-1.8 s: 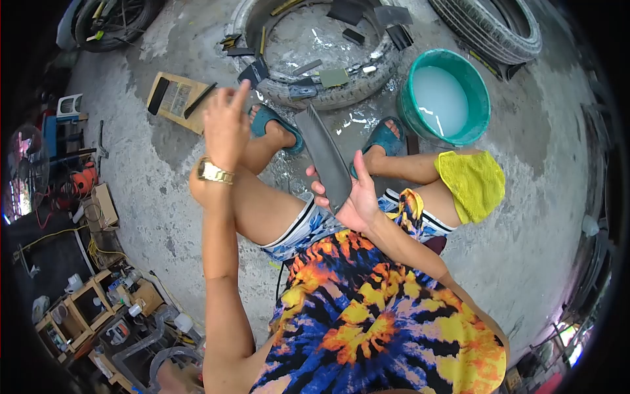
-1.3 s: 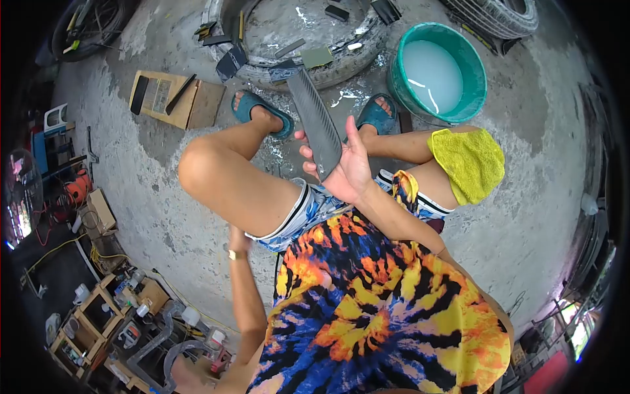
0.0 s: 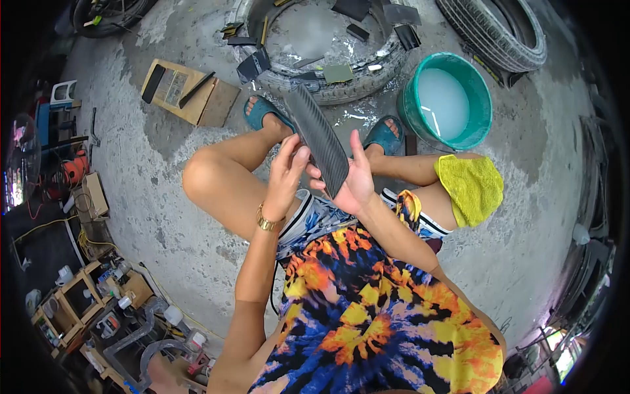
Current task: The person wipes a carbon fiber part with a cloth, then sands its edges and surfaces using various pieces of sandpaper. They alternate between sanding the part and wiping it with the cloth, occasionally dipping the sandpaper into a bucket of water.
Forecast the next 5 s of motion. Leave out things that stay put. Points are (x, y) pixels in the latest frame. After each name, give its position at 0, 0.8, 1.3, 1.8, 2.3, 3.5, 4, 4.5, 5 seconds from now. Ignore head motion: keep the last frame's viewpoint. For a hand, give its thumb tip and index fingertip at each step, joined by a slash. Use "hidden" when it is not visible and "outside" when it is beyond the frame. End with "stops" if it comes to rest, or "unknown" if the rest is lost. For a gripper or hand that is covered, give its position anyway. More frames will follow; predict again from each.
carbon fiber part: (319, 140) (315, 148) (313, 148) (314, 146) (289, 118) (342, 114) stops
green sandpaper piece: (338, 73) (338, 73) (338, 73) (338, 73) (338, 73) hidden (462, 106) (390, 111) (384, 128)
left hand: (309, 156)/(306, 137) (314, 154)/(284, 117) (294, 146)/(304, 142) (303, 151)/(303, 137) (276, 120)/(280, 107) (327, 106)/(337, 104) (325, 107)/(337, 106) stops
right hand: (361, 131)/(310, 140) (353, 139)/(310, 146) (353, 138)/(304, 149) (342, 142)/(314, 151) (340, 73)/(341, 63) (426, 114)/(426, 111) (462, 106)/(460, 101) (399, 116)/(391, 104) (391, 136)/(382, 123)

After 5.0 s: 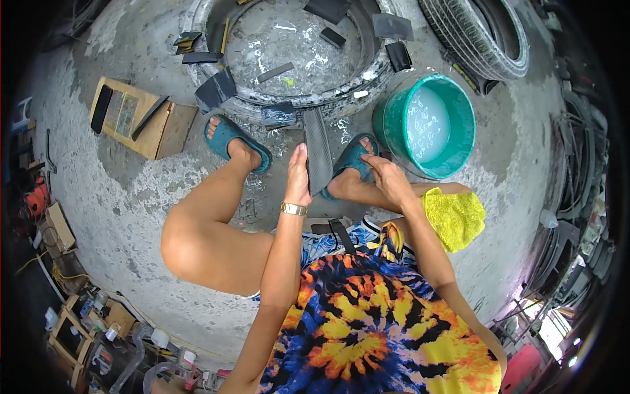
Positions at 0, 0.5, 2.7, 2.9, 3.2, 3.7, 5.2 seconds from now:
carbon fiber part: (318, 151) (316, 152) hidden hidden (349, 241) (322, 219) (277, 195)
green sandpaper piece: (366, 161) (354, 159) hidden hidden hidden (352, 90) (328, 96)
folded black and yellow sandpaper: (279, 115) (279, 115) (279, 115) (279, 115) (279, 115) (279, 115) (287, 102)
right hand: (375, 171)/(365, 157) (363, 166)/(352, 152) unknown

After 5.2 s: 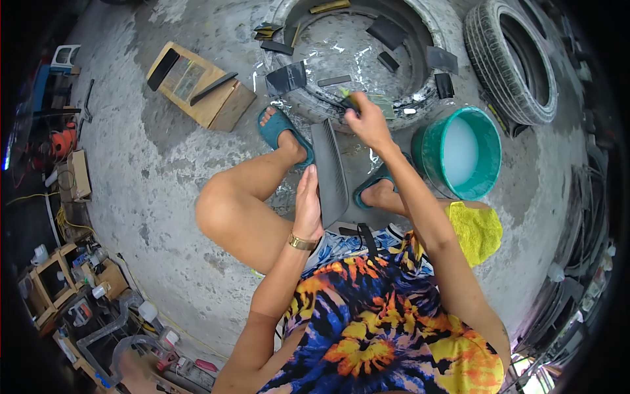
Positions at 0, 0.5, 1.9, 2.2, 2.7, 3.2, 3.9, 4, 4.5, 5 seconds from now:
carbon fiber part: (330, 172) (349, 150) stops
folded black and yellow sandpaper: (348, 102) (396, 141) (348, 118) (345, 122) (345, 123) (347, 127) (343, 112) (353, 113) (349, 131) (348, 131)
left hand: (311, 167)/(325, 159) (336, 142)/(347, 141) (335, 139)/(345, 144) stops
right hand: (348, 116)/(347, 102) (387, 139)/(392, 132) (347, 122)/(341, 109) (344, 125)/(338, 113) (343, 123)/(339, 112) (346, 128)/(342, 116) (344, 113)/(339, 103) (346, 112)/(343, 101) (345, 125)/(341, 114) (344, 128)/(342, 115)

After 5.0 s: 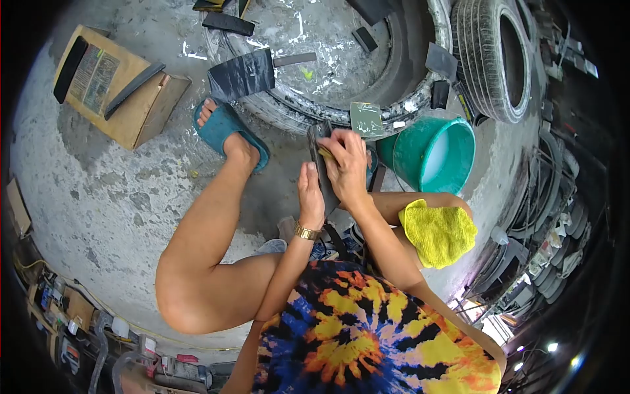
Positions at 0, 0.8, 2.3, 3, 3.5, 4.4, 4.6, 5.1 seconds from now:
folded black and yellow sandpaper: (327, 152) (328, 157) (323, 147) (320, 138) (322, 140) (322, 143) (321, 136) (323, 144)

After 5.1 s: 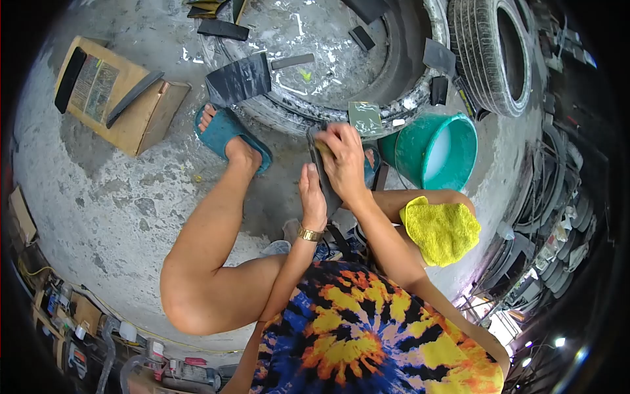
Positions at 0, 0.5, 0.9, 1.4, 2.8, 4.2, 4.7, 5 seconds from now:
carbon fiber part: (325, 173) (326, 169) (299, 186) (346, 207) (399, 266) (390, 267) (380, 256) (381, 239)
folded black and yellow sandpaper: (322, 145) (345, 98) (311, 127) (316, 139) stops
left hand: (312, 164)/(312, 158) (306, 166)/(314, 159) (278, 188)/(286, 173) (331, 204)/(339, 197) (396, 259)/(396, 258) (382, 265)/(390, 258) (371, 254)/(380, 248) (372, 237)/(383, 234)
right hand: (322, 149)/(320, 138) (334, 107)/(336, 97) (306, 137)/(310, 114) (460, 236)/(471, 221) (436, 241)/(441, 227) (363, 227)/(358, 220) (426, 259)/(412, 265) (511, 362)/(487, 368)

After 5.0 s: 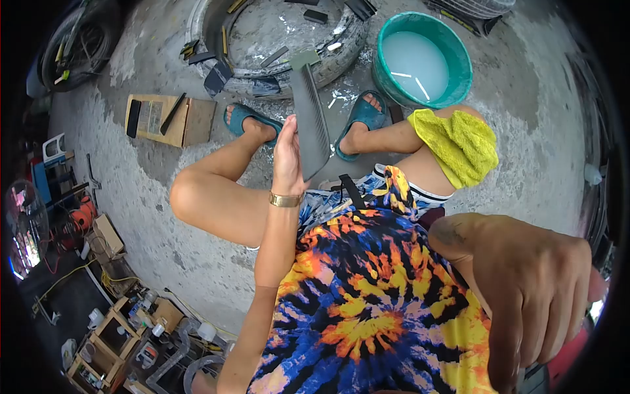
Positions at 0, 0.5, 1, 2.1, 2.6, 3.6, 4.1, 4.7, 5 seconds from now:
carbon fiber part: (310, 121) (308, 114) (309, 112) (310, 113) (310, 119) (243, 131) (236, 129) (255, 123) (293, 110)
green sandpaper piece: (305, 59) (305, 59) (305, 59) (305, 59) (305, 59) (305, 59) (305, 59) (300, 54) (416, 56)
folded black and yellow sandpaper: (266, 86) (266, 86) (266, 86) (266, 86) (266, 86) (260, 86) (246, 84) (240, 86) (240, 86)
left hand: (293, 119)/(305, 114) (289, 110)/(302, 104) (290, 108)/(301, 102) (289, 111)/(300, 107) (289, 120)/(301, 110) (229, 137)/(234, 127) (225, 136)/(230, 128) (243, 128)/(249, 120) (278, 112)/(286, 106)

